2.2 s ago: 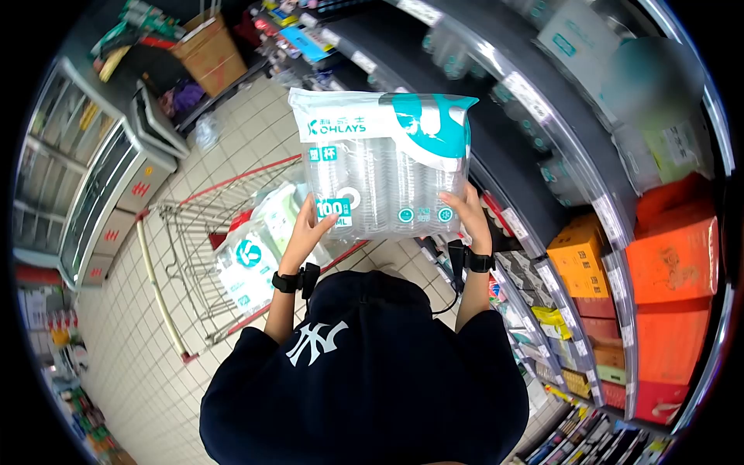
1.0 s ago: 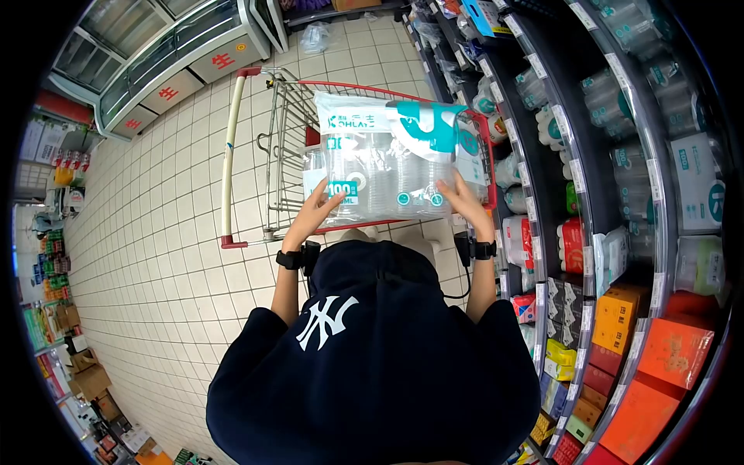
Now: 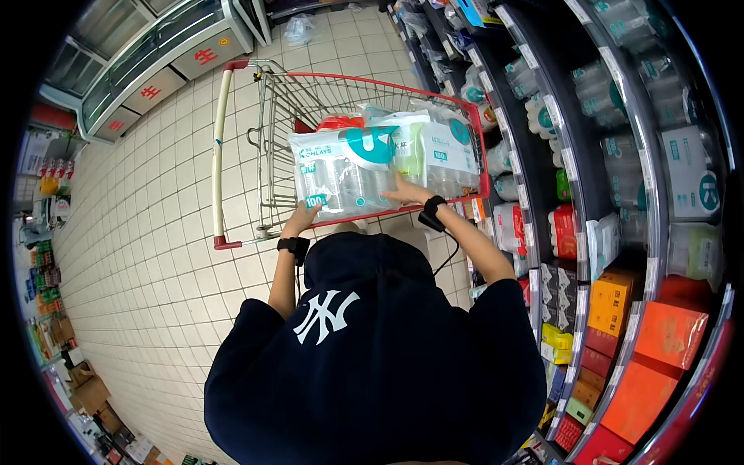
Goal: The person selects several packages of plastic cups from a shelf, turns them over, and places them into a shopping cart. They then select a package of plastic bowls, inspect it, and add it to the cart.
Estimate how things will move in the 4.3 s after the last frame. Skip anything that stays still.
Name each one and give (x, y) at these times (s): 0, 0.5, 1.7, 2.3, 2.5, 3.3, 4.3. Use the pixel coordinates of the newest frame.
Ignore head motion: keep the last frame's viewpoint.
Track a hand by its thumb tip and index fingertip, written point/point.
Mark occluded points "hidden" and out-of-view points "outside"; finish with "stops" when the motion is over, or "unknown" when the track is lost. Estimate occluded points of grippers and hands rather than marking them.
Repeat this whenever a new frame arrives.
wide teal-and-white 100-pack of plastic cups: (345, 172) (348, 171) (353, 167) (358, 166) (360, 161) (374, 161) (381, 165)
left hand: (320, 201)/(308, 199) (317, 201)/(309, 196) (321, 201)/(312, 189) (331, 186)/(325, 152) (342, 185)/(342, 151) (408, 168)/(416, 140) (520, 201)/(525, 194)
right hand: (380, 192)/(396, 166) (379, 192)/(391, 168) (397, 204)/(400, 187) (426, 205)/(431, 193) (441, 208)/(446, 198) (510, 242)/(518, 235) (573, 280)/(584, 283)

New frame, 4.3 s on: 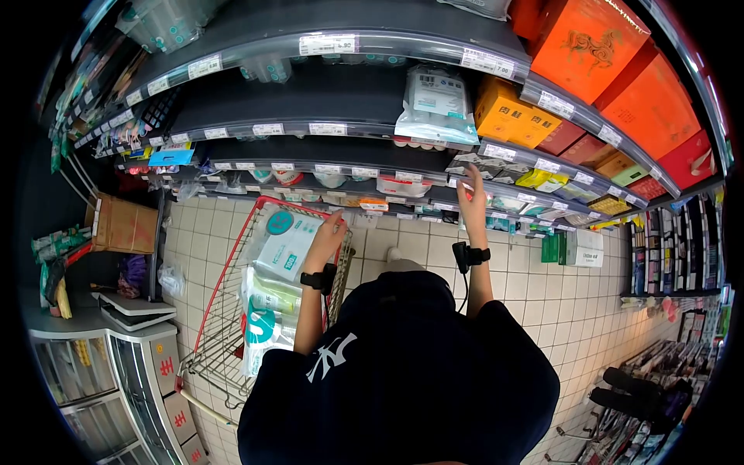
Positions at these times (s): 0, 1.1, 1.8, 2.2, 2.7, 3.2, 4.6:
teal-and-white 60-pack of plastic cups: (437, 107) (433, 105) (434, 113) (454, 143) (451, 141) (419, 127) (330, 183)
left hand: (344, 221)/(341, 207) (399, 139)/(391, 116) (409, 143)/(382, 115) (433, 148)/(402, 113) (433, 166)/(419, 146) (418, 169)/(404, 154) (351, 243)/(324, 226)
right hand: (458, 180)/(470, 162) (469, 139)/(471, 125) (483, 129)/(482, 123) (507, 137)/(509, 133) (505, 135)/(515, 113) (444, 168)/(443, 127) (366, 204)/(353, 179)

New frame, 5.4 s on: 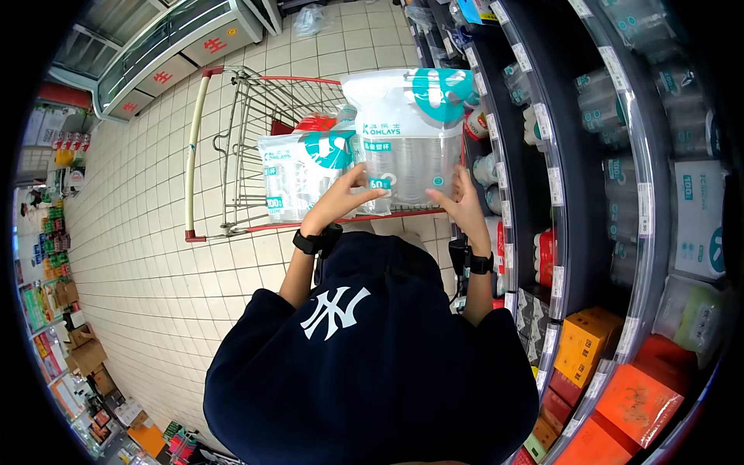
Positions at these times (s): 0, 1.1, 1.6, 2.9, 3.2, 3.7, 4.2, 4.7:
teal-and-white 60-pack of plastic cups: (408, 137) (302, 117) (308, 118) (316, 59) stops
metal shopping cart with red trim: (328, 149) (328, 149) (328, 149) (334, 151) (332, 136) (330, 112) (328, 97) (338, 85)
left hand: (383, 190)/(375, 175) (270, 182)/(262, 171) (277, 184)/(272, 174) (235, 181)/(230, 174) (237, 172)/(229, 159) (235, 146)/(227, 127) (229, 109)/(215, 100) (307, 95)/(292, 79)
right hand: (431, 190)/(446, 162) (320, 109)/(310, 92) (327, 122)/(325, 116) (435, 184)/(466, 187) (433, 168)/(463, 163) (426, 137)/(458, 138) (417, 130)/(443, 129) (408, 127)/(437, 127)

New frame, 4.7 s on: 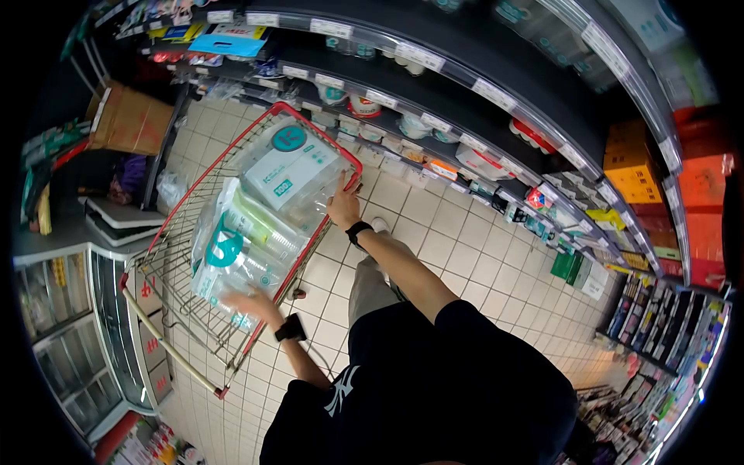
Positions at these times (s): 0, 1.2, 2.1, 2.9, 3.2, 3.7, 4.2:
metal shopping cart with red trim: (250, 232) (292, 206) (301, 197) (291, 199) stops
left hand: (247, 278)/(224, 284) (350, 194)/(344, 191) (333, 198)/(331, 192) (318, 196)/(315, 190) stops
right hand: (332, 195)/(349, 166) (356, 199)/(356, 181) (346, 204)/(347, 186) (506, 179)/(518, 178) (504, 175)/(512, 171) (510, 178)/(511, 179) (504, 171)/(519, 161)

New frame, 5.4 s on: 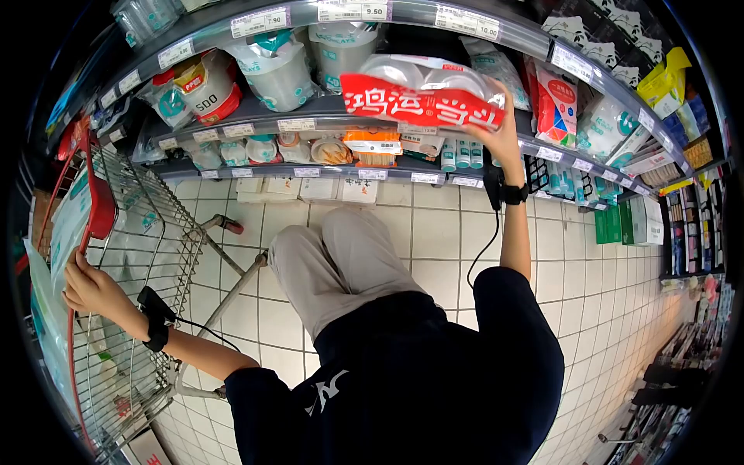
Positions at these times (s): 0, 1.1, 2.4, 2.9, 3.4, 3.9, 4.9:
wide red-and-clear pack of plastic bowls: (423, 95) (424, 67) stops
teal-and-white 40-pack of plastic bowls: (276, 71) (276, 71) (264, 78) (235, 158) (189, 233) (160, 241) (50, 227)
left hand: (78, 251)/(78, 249) (77, 253)/(77, 247) (78, 251)/(78, 248) (166, 252)/(108, 249) (252, 309)/(184, 293) (207, 334)/(150, 319) (94, 320)/(51, 317)
right hand: (461, 124)/(490, 78) (429, 59)/(452, 45) (254, 82)/(270, 58) (229, 122)/(229, 104) (155, 214)/(148, 183) (205, 305)/(156, 209) (55, 266)/(39, 196)

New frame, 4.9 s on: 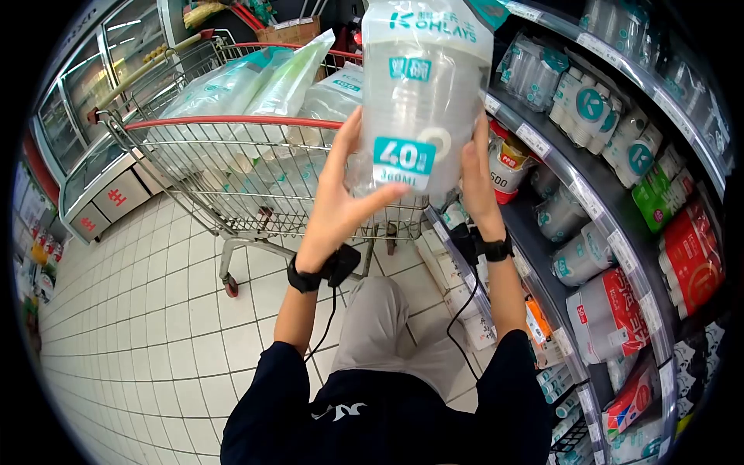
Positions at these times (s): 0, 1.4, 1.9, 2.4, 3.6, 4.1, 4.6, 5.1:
teal-and-white 40-pack of plastic bowls: (421, 93) (388, 93) (398, 90) (389, 88) stops
red-and-gold 500 pack of plastic bowls: (508, 163) (508, 163) (508, 163) (508, 163) (508, 163) (507, 169) (506, 166) (503, 179)
left hand: (407, 187)/(360, 108) (371, 87)/(340, 75) (386, 98)/(350, 70) (378, 114)/(369, 99) (366, 122)/(351, 126) stops
right hand: (467, 143)/(474, 91) (422, 106)/(465, 77) (435, 108)/(476, 90) (441, 109)/(463, 96) (492, 179)/(511, 175) (520, 157)/(536, 157) (512, 164)/(527, 155) (520, 177)/(526, 170)

